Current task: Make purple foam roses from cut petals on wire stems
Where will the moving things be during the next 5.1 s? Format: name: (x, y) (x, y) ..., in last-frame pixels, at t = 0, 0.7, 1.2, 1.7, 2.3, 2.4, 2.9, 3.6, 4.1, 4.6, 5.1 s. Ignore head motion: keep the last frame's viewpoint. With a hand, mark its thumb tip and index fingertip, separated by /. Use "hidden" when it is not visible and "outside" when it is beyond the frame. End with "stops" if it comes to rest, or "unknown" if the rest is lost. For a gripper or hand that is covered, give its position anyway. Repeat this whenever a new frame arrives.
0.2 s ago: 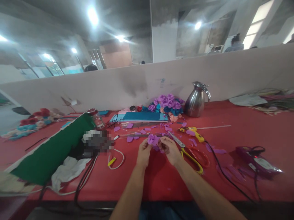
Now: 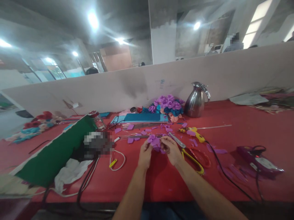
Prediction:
purple foam rose on wire stem: (153, 141) (151, 140) (155, 140) (153, 140) (152, 141) (154, 142) (149, 139) (144, 138) (149, 138) (153, 141) (154, 141)
left hand: (154, 142)/(154, 136) (154, 142)/(155, 140) (158, 145)/(157, 140) (156, 143)/(157, 143) (156, 145)/(156, 141) (157, 145)/(156, 142) (153, 143)/(153, 143) (150, 141)/(149, 142) (151, 141)/(151, 141) (155, 143)/(156, 141) (155, 142)/(156, 142)
right hand: (161, 140)/(161, 142) (158, 144)/(158, 142) (158, 147)/(155, 145) (156, 147)/(153, 146) (156, 147)/(151, 146) (157, 147)/(152, 147) (156, 146)/(151, 145) (157, 145)/(153, 147) (162, 139)/(159, 138) (157, 139)/(154, 139) (164, 141)/(161, 137)

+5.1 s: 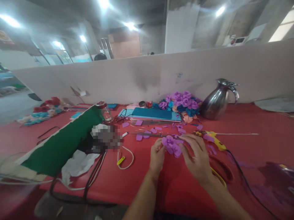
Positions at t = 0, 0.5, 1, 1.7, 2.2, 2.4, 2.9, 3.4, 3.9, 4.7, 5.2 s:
purple foam rose on wire stem: (169, 142) (157, 132) (157, 127) (163, 131) (159, 127) (156, 126) (139, 122) (137, 122) (132, 123) (126, 122) (127, 122)
yellow-handled scissors: (212, 170) (201, 154) (215, 159) (212, 159) stops
left hand: (169, 144)/(170, 144) (160, 139)/(160, 139) (161, 131)/(160, 132) (165, 134)/(165, 134) (164, 133)/(162, 134) (161, 132)/(160, 133) (144, 126)/(141, 129) (141, 126)/(138, 127) (137, 126)/(135, 128) (132, 124)/(130, 129) (133, 125)/(131, 128)
right hand: (183, 146)/(179, 141) (217, 171)/(209, 163) (228, 162)/(218, 160) (169, 139)/(167, 135) (167, 142)/(164, 142) (168, 143)/(165, 144) (158, 132)/(155, 132) (151, 135)/(149, 135) (154, 135)/(151, 134) (141, 139)/(141, 141) (144, 135)/(141, 137)

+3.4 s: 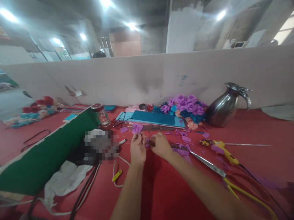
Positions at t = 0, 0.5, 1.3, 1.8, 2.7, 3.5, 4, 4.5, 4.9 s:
purple foam rose on wire stem: (137, 129) (132, 129) (125, 129) (126, 129) (127, 129) (163, 138) (162, 136) (153, 134) (155, 137)
yellow hot glue gun: (222, 149) (222, 149) (222, 149) (222, 149) (222, 149) (222, 149) (222, 149) (220, 146) (220, 139)
purple foam petal: hidden hidden hidden (141, 142) (144, 137) (178, 140) (172, 144) (168, 146) (163, 152)
left hand: (142, 134)/(139, 135) (138, 133)/(134, 136) (131, 132)/(129, 137) (133, 132)/(131, 136) (134, 133)/(132, 137) (167, 142)/(167, 141) (174, 146)/(172, 143) (167, 143)/(165, 143) (165, 149)/(161, 149)
right hand: (153, 144)/(151, 143) (156, 144)/(152, 142) (142, 148)/(142, 150) (144, 143)/(142, 145) (145, 138)/(144, 138) (178, 143)/(179, 142) (174, 151)/(170, 140) (226, 153)/(224, 152) (218, 147)/(220, 148)

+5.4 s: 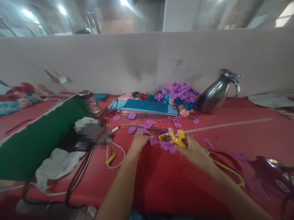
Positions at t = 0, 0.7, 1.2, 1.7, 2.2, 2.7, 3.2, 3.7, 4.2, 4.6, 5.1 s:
purple foam rose on wire stem: (148, 125) (147, 125) (147, 124) (147, 125) (147, 124) (152, 126) (152, 120) (157, 125) stops
yellow hot glue gun: (176, 137) (169, 140) (169, 140) (172, 138) (206, 125) (214, 128) stops
purple foam petal: (153, 140) (152, 139) (152, 139) (153, 139) (156, 138) (167, 136) (171, 127) (171, 124) (171, 124) (170, 125) (169, 126)
left hand: (152, 138)/(152, 137) (151, 138)/(151, 137) (151, 138)/(151, 138) (151, 138)/(151, 138) (154, 135)/(154, 134) (160, 134)/(161, 136) (155, 125)/(155, 127) (161, 129)/(160, 130) (162, 130)/(162, 130) (162, 131)/(163, 131) (160, 133)/(161, 130)
right hand: (176, 145)/(177, 140) (169, 146)/(171, 141) (170, 147)/(172, 140) (173, 144)/(174, 140) (205, 126)/(211, 133) (163, 137)/(158, 135) (173, 125)/(171, 130) (175, 123)/(172, 125) (175, 123)/(173, 126) (173, 123)/(170, 127) (171, 124)/(168, 128)

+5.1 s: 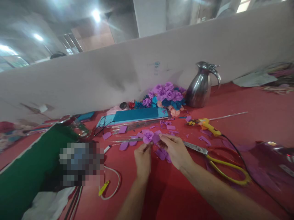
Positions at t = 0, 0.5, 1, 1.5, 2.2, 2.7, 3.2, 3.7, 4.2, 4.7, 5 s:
purple foam rose on wire stem: (148, 136) (150, 139) (151, 139) (152, 139) (153, 140) (155, 140) (148, 134) (154, 133) (151, 133) (152, 134) (152, 136)
left hand: (153, 144)/(154, 140) (153, 145)/(155, 142) (154, 145)/(156, 144) (154, 145)/(158, 146) (153, 147)/(157, 145) (155, 149)/(159, 156) (154, 143)/(156, 140) (158, 145)/(163, 145) (158, 145)/(161, 146) (152, 142)/(151, 141) (150, 143)/(152, 143)
right hand: (159, 135)/(158, 139) (157, 135)/(156, 140) (155, 137)/(153, 141) (155, 143)/(152, 148) (153, 143)/(151, 144) (153, 144)/(154, 148) (154, 142)/(152, 140) (153, 142)/(152, 143) (154, 142)/(155, 145) stops

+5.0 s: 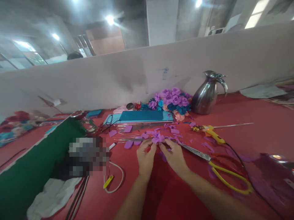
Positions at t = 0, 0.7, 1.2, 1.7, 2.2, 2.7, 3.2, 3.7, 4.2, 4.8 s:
purple foam rose on wire stem: (157, 137) (158, 137) (155, 139) (147, 138) (155, 143) (157, 142) (156, 142) (158, 144) (157, 142) (152, 140)
left hand: (155, 143)/(157, 143) (157, 143)/(157, 142) (157, 144)/(157, 143) (151, 141)/(151, 141) (157, 143)/(158, 141) (159, 144)/(159, 140) (158, 145)/(159, 143) (159, 146)/(161, 143) (161, 146)/(161, 145) (156, 144)/(154, 140)
right hand: (160, 144)/(158, 147) (160, 143)/(157, 145) (158, 144)/(155, 147) (157, 148)/(155, 149) (166, 137)/(161, 139) (165, 140)/(164, 144) (165, 141)/(165, 144) (164, 141)/(163, 145) (167, 138)/(165, 143) (166, 150)/(169, 159)

